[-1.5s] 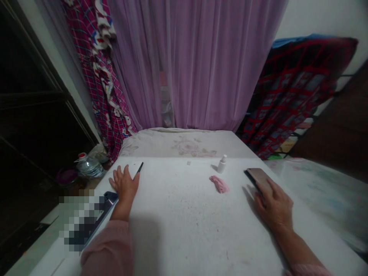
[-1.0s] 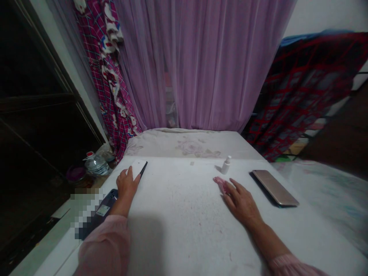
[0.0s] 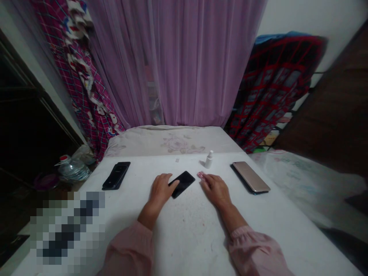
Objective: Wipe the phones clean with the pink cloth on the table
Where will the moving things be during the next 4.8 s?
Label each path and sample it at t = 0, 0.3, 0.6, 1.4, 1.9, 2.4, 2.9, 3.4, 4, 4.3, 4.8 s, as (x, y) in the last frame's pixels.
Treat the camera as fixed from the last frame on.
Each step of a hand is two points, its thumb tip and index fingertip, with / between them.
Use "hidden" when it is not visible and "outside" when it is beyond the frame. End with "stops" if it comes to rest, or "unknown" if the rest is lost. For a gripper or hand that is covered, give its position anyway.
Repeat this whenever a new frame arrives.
small pink cloth: (201, 176) (199, 177) (203, 177) (195, 181) (198, 179) (197, 179) (190, 181) (188, 180) (187, 178) (194, 175) (194, 177)
left hand: (177, 182)/(174, 178) (180, 193)/(175, 181) (181, 193)/(176, 178) (181, 193)/(177, 179) (180, 194)/(176, 178) (179, 194)/(177, 181) (180, 195)/(177, 181) (181, 194)/(178, 180) (181, 194)/(179, 180) (181, 194)/(179, 180) (178, 194)/(176, 179)
right hand: (203, 181)/(201, 174) (200, 177)/(200, 175) (205, 176)/(203, 173) (196, 180)/(194, 181) (200, 179)/(197, 178) (199, 179)/(197, 178) (191, 181)/(190, 182) (188, 180)/(188, 180) (187, 177)/(187, 179) (195, 174)/(195, 178) (195, 176)/(194, 177)

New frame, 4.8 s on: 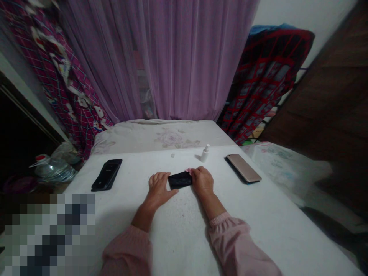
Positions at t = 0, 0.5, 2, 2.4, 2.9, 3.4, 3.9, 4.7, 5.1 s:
small pink cloth: (190, 171) (179, 175) (185, 174) (183, 177) (184, 178) (197, 178) (191, 181) (195, 174) (195, 174)
right hand: (191, 171)/(191, 172) (178, 174)/(179, 176) (186, 172)/(187, 173) (184, 177)/(183, 178) (184, 178)/(184, 180) (197, 178)/(196, 178) (191, 181)/(189, 182) (195, 174)/(194, 174) (196, 174)/(194, 174)

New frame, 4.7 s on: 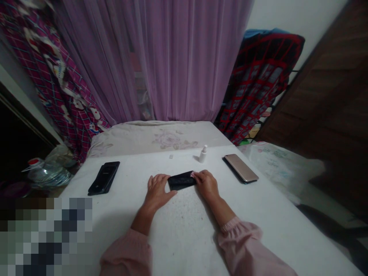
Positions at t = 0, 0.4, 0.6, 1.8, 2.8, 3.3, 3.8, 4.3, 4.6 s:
small pink cloth: (193, 175) (194, 175) (190, 169) (186, 175) (194, 171) (196, 180) (183, 186) (193, 182) (184, 185)
right hand: (193, 175)/(192, 175) (194, 175)/(193, 175) (190, 168)/(190, 170) (186, 174)/(185, 174) (195, 170)/(194, 171) (198, 180)/(194, 177) (184, 185)/(181, 187) (194, 182)/(191, 183) (185, 185)/(182, 187)

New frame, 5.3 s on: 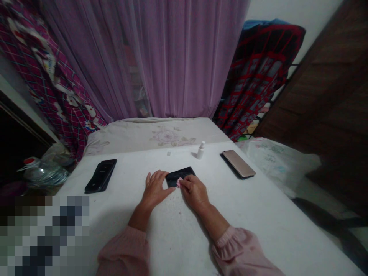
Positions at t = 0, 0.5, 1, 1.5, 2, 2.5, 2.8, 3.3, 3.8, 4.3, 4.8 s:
small pink cloth: (179, 182) (192, 179) (189, 179) (189, 181) (186, 171) (178, 174) (182, 172) (184, 173) (183, 174) (177, 176) (181, 172)
right hand: (180, 182)/(178, 184) (193, 178)/(190, 178) (190, 178)/(187, 179) (189, 180)/(186, 179) (187, 170)/(185, 171) (179, 177)/(176, 173) (181, 179)/(180, 170) (183, 178)/(183, 170) (185, 176)/(182, 171) (178, 180)/(175, 174) (181, 175)/(179, 169)

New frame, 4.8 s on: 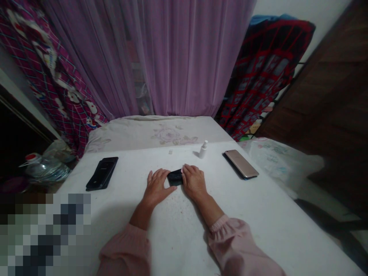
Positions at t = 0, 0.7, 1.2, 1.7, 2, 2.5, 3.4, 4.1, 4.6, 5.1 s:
small pink cloth: (183, 171) (182, 172) (189, 171) (186, 175) (183, 178) (188, 179) (186, 179) (187, 175) (188, 176) (191, 170)
right hand: (183, 174)/(181, 168) (182, 176)/(179, 170) (190, 173)/(188, 169) (188, 179)/(186, 173) (184, 183)/(182, 176) (190, 183)/(188, 175) (186, 185)/(185, 177) (188, 179)/(187, 169) (188, 174)/(188, 173) (193, 169)/(191, 169)

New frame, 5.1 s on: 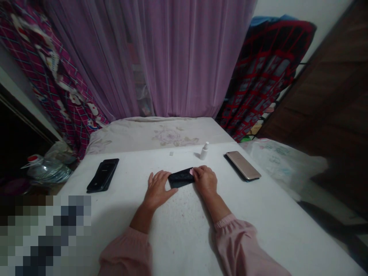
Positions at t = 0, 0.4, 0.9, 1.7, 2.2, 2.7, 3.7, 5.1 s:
phone with white back and black screen: (182, 178) (182, 180) (183, 181) (181, 185) stops
small pink cloth: (193, 172) (194, 176) (194, 180) (193, 185) (193, 184) (191, 179) (190, 178) (185, 183)
left hand: (174, 188)/(171, 175) (173, 190)/(172, 174) (176, 188)/(176, 175) (176, 193)/(174, 178) (180, 192)/(177, 178) (183, 192)/(177, 177) (181, 193)/(177, 177) (179, 195)/(177, 178)
right hand: (194, 171)/(193, 171) (195, 176)/(193, 176) (196, 179)/(193, 180) (196, 183)/(191, 183) (195, 182)/(191, 182) (192, 177)/(191, 176) (192, 177)/(190, 176) (185, 182)/(183, 182)

